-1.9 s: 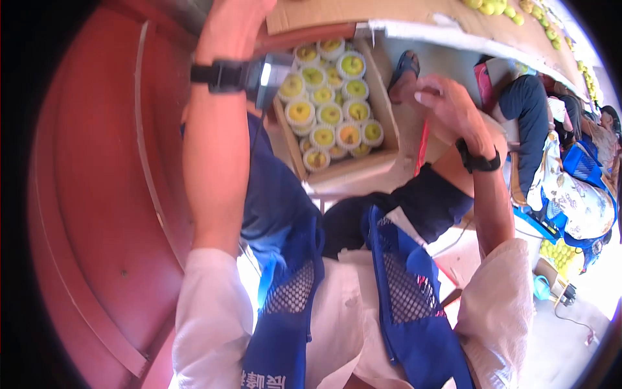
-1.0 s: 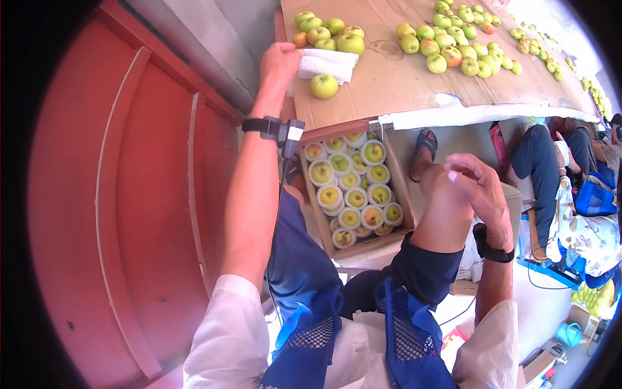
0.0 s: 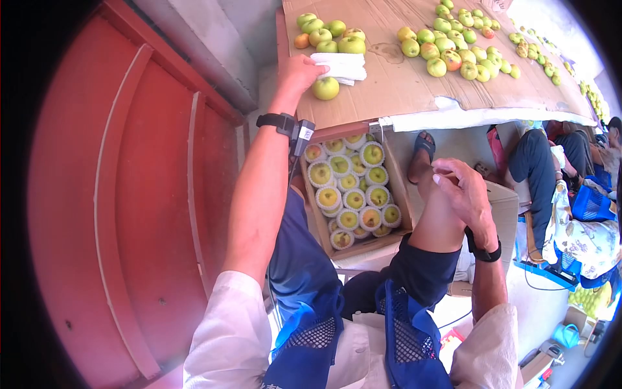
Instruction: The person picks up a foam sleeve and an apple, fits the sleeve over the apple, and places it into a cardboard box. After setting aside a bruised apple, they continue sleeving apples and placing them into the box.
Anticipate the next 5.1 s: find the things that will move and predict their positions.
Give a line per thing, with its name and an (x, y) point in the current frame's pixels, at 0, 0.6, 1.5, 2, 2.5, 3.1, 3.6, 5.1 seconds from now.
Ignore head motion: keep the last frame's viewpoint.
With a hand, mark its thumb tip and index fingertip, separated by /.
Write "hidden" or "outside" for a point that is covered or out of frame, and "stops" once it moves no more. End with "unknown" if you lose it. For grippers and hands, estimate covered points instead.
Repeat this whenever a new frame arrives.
white foam net sleeve: (338, 63) (358, 60) (391, 73) (395, 80) (403, 82) (405, 74) (414, 78) (404, 84)
left hand: (327, 67)/(316, 68) (334, 57)/(331, 60) (369, 55)/(371, 60) (391, 81)/(392, 75) (397, 82)/(397, 73) (386, 76)/(391, 68) (395, 82)/(411, 71) (388, 70)/(394, 69)
right hand: (442, 180)/(439, 165) (440, 177)/(438, 165) (400, 76)/(400, 73) (408, 80)/(405, 76) (417, 83)/(414, 80) (423, 83)/(413, 82) (426, 88)/(414, 78) (431, 86)/(418, 82)

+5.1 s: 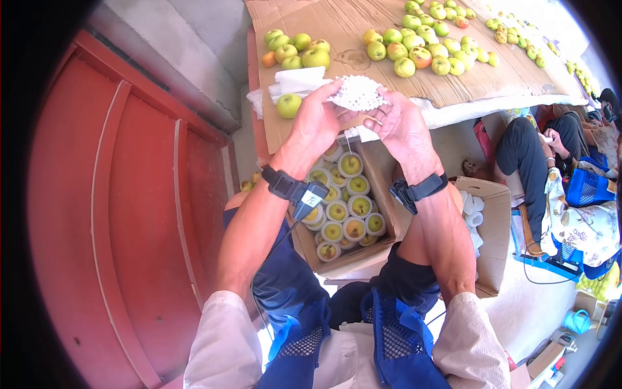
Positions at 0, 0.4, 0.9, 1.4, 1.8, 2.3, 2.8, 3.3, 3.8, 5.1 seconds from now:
white foam net sleeve: (357, 93) (367, 91) (365, 96) (362, 97) (359, 95) (360, 97) (368, 97) (359, 90) (368, 100) (335, 71)
left hand: (338, 82)/(347, 79) (355, 97)/(359, 84) (350, 87)/(359, 78) (354, 86)/(363, 79) (351, 85)/(356, 79) (344, 82)/(351, 77) (350, 89)/(346, 86) (361, 98)/(341, 81) (367, 95)/(352, 83) (325, 64)/(312, 55)
right hand: (386, 90)/(373, 88) (402, 86)/(388, 84) (397, 88)/(381, 84) (386, 92)/(385, 89) (376, 98)/(377, 93) (378, 100)/(379, 93) (382, 99)/(385, 92) (373, 104)/(378, 93) (385, 100)/(387, 92) (407, 81)/(413, 78)

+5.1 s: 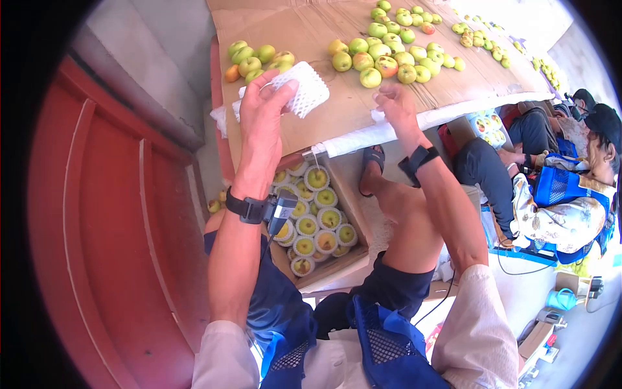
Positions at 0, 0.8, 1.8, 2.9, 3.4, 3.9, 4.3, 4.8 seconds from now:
yellow-green apple: (370, 78) (359, 68) (324, 90) (329, 85) (322, 95) stops
left hand: (292, 83)/(279, 73) (282, 81)/(272, 71) (290, 89)/(280, 72) (297, 91)/(297, 75) (284, 85)/(294, 76) (295, 92)/(291, 79) (305, 100)/(293, 72) (309, 106)/(292, 73)
right hand: (374, 93)/(380, 90) (369, 67)/(358, 63) (334, 99)/(327, 78) (345, 94)/(331, 73) (326, 114)/(328, 76) (319, 118)/(331, 80) (321, 115)/(335, 80) (321, 114)/(336, 79)

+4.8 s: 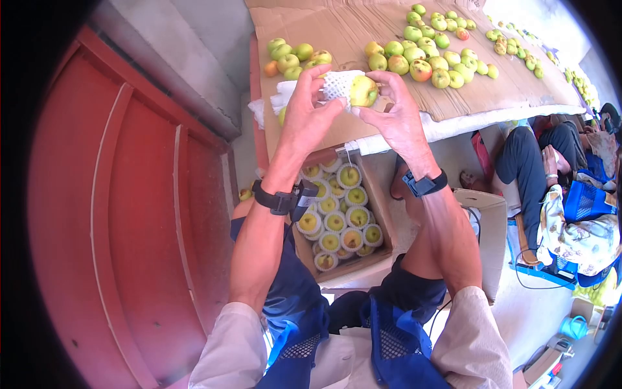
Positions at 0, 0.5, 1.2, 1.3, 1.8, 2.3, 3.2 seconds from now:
white foam net sleeve: (341, 90) (340, 88) (344, 108) (342, 107) (330, 98) stops
yellow-green apple: (361, 91) (353, 93) (345, 110) (345, 109) (330, 97) stops
left hand: (343, 101)/(328, 69) (354, 101)/(327, 73) (345, 115)/(333, 78) (344, 114)/(334, 78) (327, 98)/(321, 78) (329, 103)/(322, 86) (321, 100)/(316, 84)
right hand: (355, 110)/(370, 77) (353, 110)/(364, 79) (362, 94)/(356, 89) (363, 94)/(358, 89) (356, 94)/(358, 81) (357, 95)/(357, 81) (347, 122)/(356, 77)

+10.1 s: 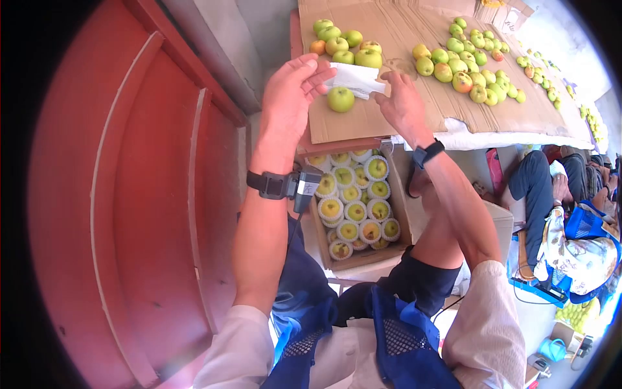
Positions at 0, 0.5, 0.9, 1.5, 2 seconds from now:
white foam net sleeve: (358, 78) (383, 66) (403, 66) (421, 75) (436, 69)
left hand: (310, 61)/(316, 58) (353, 70)/(352, 69) (389, 73)/(387, 71) (399, 80)/(401, 77) (394, 77)/(404, 67)
right hand: (379, 93)/(385, 79) (390, 80)/(392, 77) (400, 86)/(400, 81) (420, 84)/(423, 83) (430, 76)/(418, 78)

